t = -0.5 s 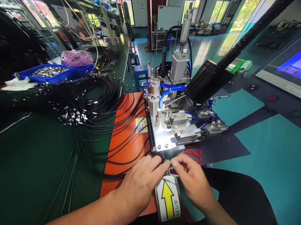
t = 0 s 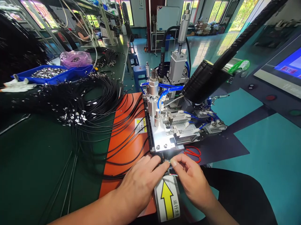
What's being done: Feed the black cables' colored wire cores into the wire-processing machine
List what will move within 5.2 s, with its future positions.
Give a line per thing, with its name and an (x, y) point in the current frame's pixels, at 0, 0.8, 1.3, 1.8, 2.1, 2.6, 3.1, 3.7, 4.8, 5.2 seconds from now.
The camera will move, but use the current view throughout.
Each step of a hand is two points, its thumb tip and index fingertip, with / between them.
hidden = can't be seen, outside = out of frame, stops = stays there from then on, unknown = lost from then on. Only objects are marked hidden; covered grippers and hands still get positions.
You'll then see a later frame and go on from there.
black cable with colored wire cores: (118, 175) (117, 174) (115, 176) (114, 176) (114, 176) (113, 176) (115, 176) (115, 176) (115, 165) (114, 165)
black cable with colored wire cores: (111, 178) (111, 177) (108, 179) (107, 178) (107, 179) (107, 179) (109, 178) (109, 179) (108, 183) (106, 192)
black cable with colored wire cores: (110, 179) (110, 179) (107, 181) (106, 181) (106, 181) (106, 181) (108, 181) (108, 182) (107, 186) (105, 197)
left hand: (157, 175)/(169, 165) (158, 173)/(168, 169) (156, 173)/(158, 181) (156, 172)/(156, 183) (157, 174)/(155, 186) (157, 173)/(155, 185) (162, 175)/(159, 182) (157, 174)/(156, 184) (145, 179)/(156, 172) (149, 198)/(157, 172)
right hand: (173, 160)/(171, 167) (174, 160)/(172, 168) (171, 164)/(171, 174) (174, 162)/(173, 169) (175, 160)/(172, 165) (174, 161)/(171, 166) (172, 158)/(172, 167) (171, 157)/(173, 168) (171, 156)/(171, 167) (177, 183)/(173, 179)

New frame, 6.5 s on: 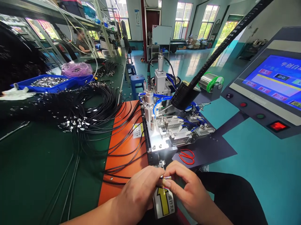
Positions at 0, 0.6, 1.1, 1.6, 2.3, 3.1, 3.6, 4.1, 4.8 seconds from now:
left hand: (159, 188)/(165, 178) (157, 176)/(164, 177) (156, 175)/(162, 178) (157, 176)/(162, 180) (159, 180)/(164, 180) (161, 183)/(164, 185) (160, 180)/(165, 181) (157, 179)/(160, 186) (160, 182)/(164, 184)
right hand: (164, 180)/(165, 183) (173, 169)/(173, 161) (175, 173)/(170, 162) (172, 168)/(172, 175) (170, 173)/(168, 178) (170, 175)/(172, 180) (168, 171)/(168, 177) (165, 168)/(164, 174) (169, 171)/(169, 166)

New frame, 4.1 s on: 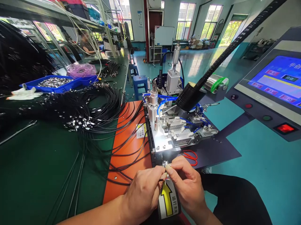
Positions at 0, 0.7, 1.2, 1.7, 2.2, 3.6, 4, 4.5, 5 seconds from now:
black cable with colored wire cores: (120, 173) (121, 172) (120, 173) (121, 172) (121, 172) (124, 168) (123, 168) (122, 171) (121, 172)
left hand: (161, 180)/(164, 186) (164, 182)/(168, 184) (164, 181)/(167, 185) (162, 180)/(168, 184) (162, 179)/(167, 182) (164, 177)/(168, 180) (164, 178)/(167, 181) (158, 173)/(168, 167) (158, 171)/(165, 166)
right hand: (169, 168)/(168, 174) (173, 172)/(173, 167) (173, 166)/(174, 172) (169, 169)/(171, 176) (169, 169)/(171, 178) (182, 160)/(180, 167) (175, 160)/(178, 171) (171, 157)/(171, 167) (170, 158)/(170, 168)

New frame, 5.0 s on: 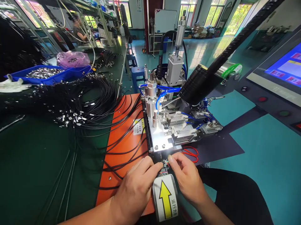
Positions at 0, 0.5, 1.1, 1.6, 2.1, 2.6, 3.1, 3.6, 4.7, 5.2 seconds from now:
black cable with colored wire cores: (109, 188) (109, 188) (108, 189) (108, 189) (108, 189) (108, 190) (108, 189) (108, 189) (106, 193) (107, 197)
left hand: (156, 173)/(164, 167) (156, 173)/(164, 168) (155, 173)/(163, 170) (155, 174)/(162, 173) (154, 173)/(162, 172) (155, 174)/(163, 172) (154, 174)/(163, 173) (155, 173)/(163, 171) (144, 185)/(156, 172) (154, 189)/(164, 169)
right hand: (170, 157)/(169, 167) (169, 157)/(169, 167) (171, 157)/(169, 167) (169, 164)/(169, 174) (172, 163)/(172, 172) (172, 158)/(167, 163) (170, 159)/(169, 166) (172, 156)/(169, 164) (170, 156)/(171, 168) (164, 203)/(158, 207)

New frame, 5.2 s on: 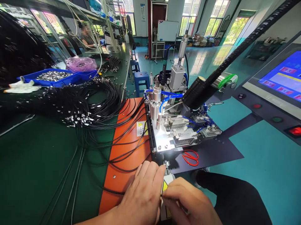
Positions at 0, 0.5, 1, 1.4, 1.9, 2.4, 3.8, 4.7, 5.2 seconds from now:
black cable with colored wire cores: (113, 192) (118, 177) (119, 177) (119, 177) (119, 178) (118, 180) (116, 181) (117, 177) (117, 178)
left hand: (157, 188)/(166, 169) (164, 174)/(166, 178) (164, 174)/(166, 178) (163, 174)/(166, 178) (163, 174)/(166, 179) (165, 176)/(166, 180) (165, 175)/(166, 181) (166, 176)/(168, 178) (165, 175)/(168, 177)
right hand: (166, 200)/(161, 204) (179, 175)/(178, 164) (180, 175)/(177, 168) (180, 175)/(176, 167) (178, 174)/(173, 174) (173, 174)/(170, 177) (171, 171)/(171, 177) (172, 164)/(176, 173) (175, 160)/(177, 170)

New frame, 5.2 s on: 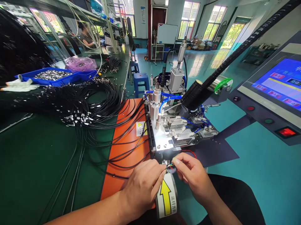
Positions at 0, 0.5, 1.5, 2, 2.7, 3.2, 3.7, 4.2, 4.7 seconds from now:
left hand: (164, 173)/(167, 175) (161, 172)/(168, 169) (160, 169)/(166, 167) (161, 169)/(166, 167) (161, 169)/(167, 168) (161, 170)/(167, 168) (159, 169)/(164, 171) (155, 173)/(164, 167) (156, 177)/(164, 169)
right hand: (173, 159)/(175, 169) (170, 158)/(171, 168) (170, 159)/(169, 166) (171, 159)/(169, 166) (171, 160)/(169, 166) (170, 160)/(169, 167) (170, 159)/(169, 166) (168, 165)/(168, 174) (171, 163)/(173, 172)

